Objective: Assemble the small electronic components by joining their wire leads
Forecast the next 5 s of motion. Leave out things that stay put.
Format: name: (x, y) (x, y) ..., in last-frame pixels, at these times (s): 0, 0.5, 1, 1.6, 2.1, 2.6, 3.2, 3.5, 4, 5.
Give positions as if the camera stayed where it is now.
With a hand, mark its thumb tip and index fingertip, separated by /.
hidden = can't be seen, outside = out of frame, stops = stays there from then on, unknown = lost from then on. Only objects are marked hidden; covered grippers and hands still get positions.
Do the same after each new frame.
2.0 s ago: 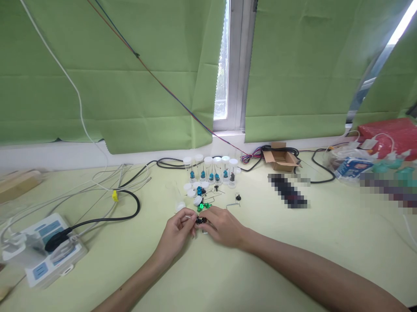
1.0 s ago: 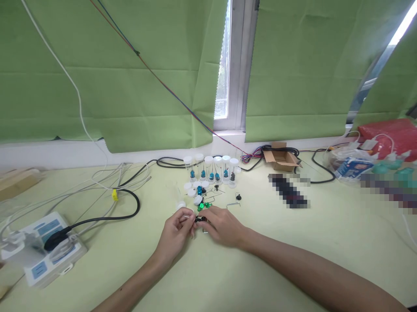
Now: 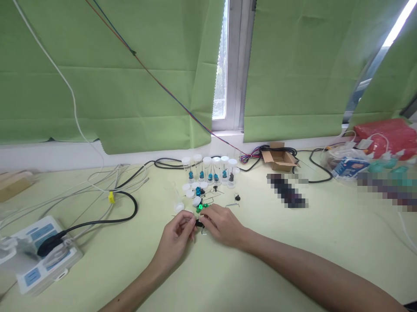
small black component with metal lead: (199, 224) (202, 222) (206, 211) (205, 212) (204, 218) (205, 217) (204, 222) (205, 224) (205, 221) (205, 217)
clear plastic vial: (177, 198) (177, 198) (177, 198) (177, 198) (177, 198) (174, 199) (173, 206) (181, 210) (183, 218) (185, 220)
left hand: (196, 219)/(197, 223) (197, 225)/(200, 221) (196, 225)/(193, 215) (182, 215)/(178, 207) (182, 206)/(171, 192) (184, 207)/(179, 204) (183, 210)/(179, 204) (182, 215)/(183, 206) (181, 221)/(187, 209) (181, 223)/(190, 212)
right hand: (202, 219)/(200, 220) (201, 227)/(195, 222) (205, 216)/(199, 211) (205, 217)/(201, 208) (205, 222)/(197, 216) (204, 219)/(198, 219) (203, 218)/(199, 222) (204, 217)/(201, 222) (211, 212)/(207, 220) (218, 217)/(208, 217)

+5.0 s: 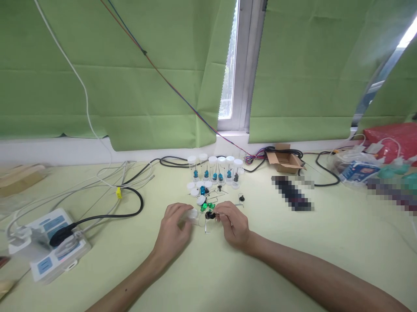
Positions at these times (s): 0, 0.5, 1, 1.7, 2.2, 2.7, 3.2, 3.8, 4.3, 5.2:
small black component with metal lead: (210, 215) (211, 221) (205, 217) (200, 214) (196, 214) stops
left hand: (186, 221)/(194, 210) (184, 221)/(193, 211) (193, 218)/(197, 212) (190, 217)/(194, 210) (190, 216)/(193, 209) stops
right hand: (223, 216)/(214, 216) (221, 221)/(211, 221) (218, 218)/(212, 218) (219, 214)/(210, 213) (218, 213)/(209, 210) (215, 214)/(205, 210) (217, 215)/(205, 209) (217, 217)/(206, 210) (217, 217)/(206, 213) (217, 218)/(208, 217)

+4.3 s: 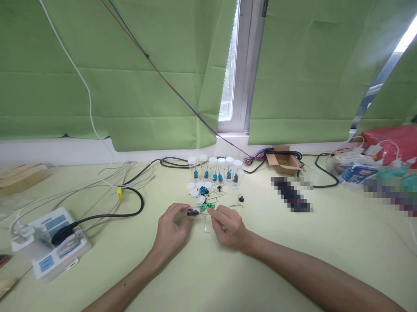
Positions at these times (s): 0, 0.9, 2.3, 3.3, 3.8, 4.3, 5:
small black component with metal lead: (193, 213) (192, 214) (189, 215) (186, 214) (184, 215) stops
left hand: (190, 215)/(191, 209) (190, 214)/(191, 210) (186, 218)/(191, 211) (183, 213)/(189, 208) stops
right hand: (216, 217)/(206, 213) (217, 218)/(208, 217) (212, 218)/(205, 217) (209, 217)/(211, 226) (208, 219)/(209, 228) stops

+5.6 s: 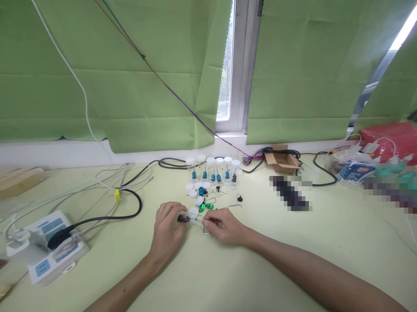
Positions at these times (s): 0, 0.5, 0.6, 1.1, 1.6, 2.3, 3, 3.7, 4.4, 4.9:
clear plastic vial: (189, 219) (189, 221) (189, 221) (190, 221) (190, 221) (190, 223) (192, 224) (192, 224) (192, 218) (181, 214)
left hand: (179, 217)/(188, 213) (178, 221)/(188, 215) (178, 221)/(190, 215) (179, 222)/(189, 215) (180, 222)/(190, 215) (182, 223)/(191, 217) (184, 223)/(192, 218) (184, 221)/(193, 219) (189, 218)/(192, 213) (192, 213)/(189, 216)
right hand: (205, 224)/(208, 231) (205, 225)/(211, 231) (205, 225)/(213, 232) (204, 224)/(212, 231) (204, 223)/(213, 233) (203, 224)/(218, 229) stops

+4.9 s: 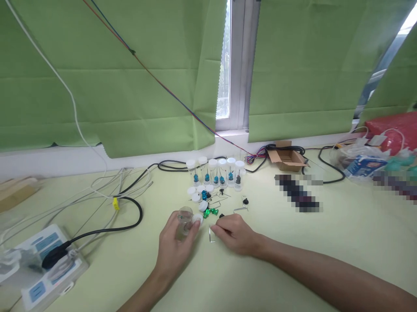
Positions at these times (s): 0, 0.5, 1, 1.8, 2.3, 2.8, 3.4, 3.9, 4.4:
clear plastic vial: (186, 222) (194, 227) (186, 225) (185, 223) (189, 224) (192, 225) stops
left hand: (197, 220)/(194, 224) (200, 229)/(199, 228) (198, 226)/(195, 228) (198, 225)/(194, 223) (200, 228)/(195, 227) (201, 227)/(198, 230) (202, 225)/(197, 229) (202, 226)/(195, 234) (202, 226)/(195, 232)
right hand: (213, 227)/(228, 238) (216, 226)/(217, 235) (219, 226)/(210, 213) (208, 243)/(196, 229) (216, 235)/(201, 229) (215, 233)/(199, 227) (213, 227)/(196, 220) (218, 232)/(200, 227) (208, 230)/(200, 226)

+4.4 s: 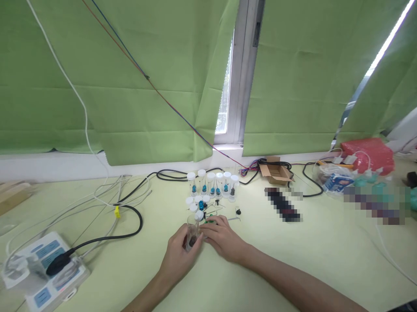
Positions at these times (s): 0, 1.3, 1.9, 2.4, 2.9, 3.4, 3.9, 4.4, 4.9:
small black component with metal lead: (193, 241) (191, 245) (193, 250) (193, 252) (193, 254) stops
clear plastic vial: (192, 237) (198, 238) (200, 244) (201, 247) (205, 249) stops
white plastic vial cap: hidden (215, 227) (218, 234) (219, 237) (221, 245) (223, 244) (223, 247) (223, 244) (221, 244)
left hand: (200, 235)/(194, 241) (195, 243)/(199, 243) (195, 249)/(204, 243) (201, 249)/(205, 246) (205, 256)/(210, 244) (210, 254)/(211, 250) (209, 258)/(211, 252) (208, 257)/(207, 257) (208, 256)/(205, 257)
right hand: (205, 239)/(198, 235) (214, 230)/(210, 225) (209, 237)/(207, 231) (208, 238)/(210, 238) (207, 260)/(206, 244) (207, 255)/(209, 245) (208, 249)/(210, 249) (209, 243)/(211, 250) (210, 241)/(213, 250)

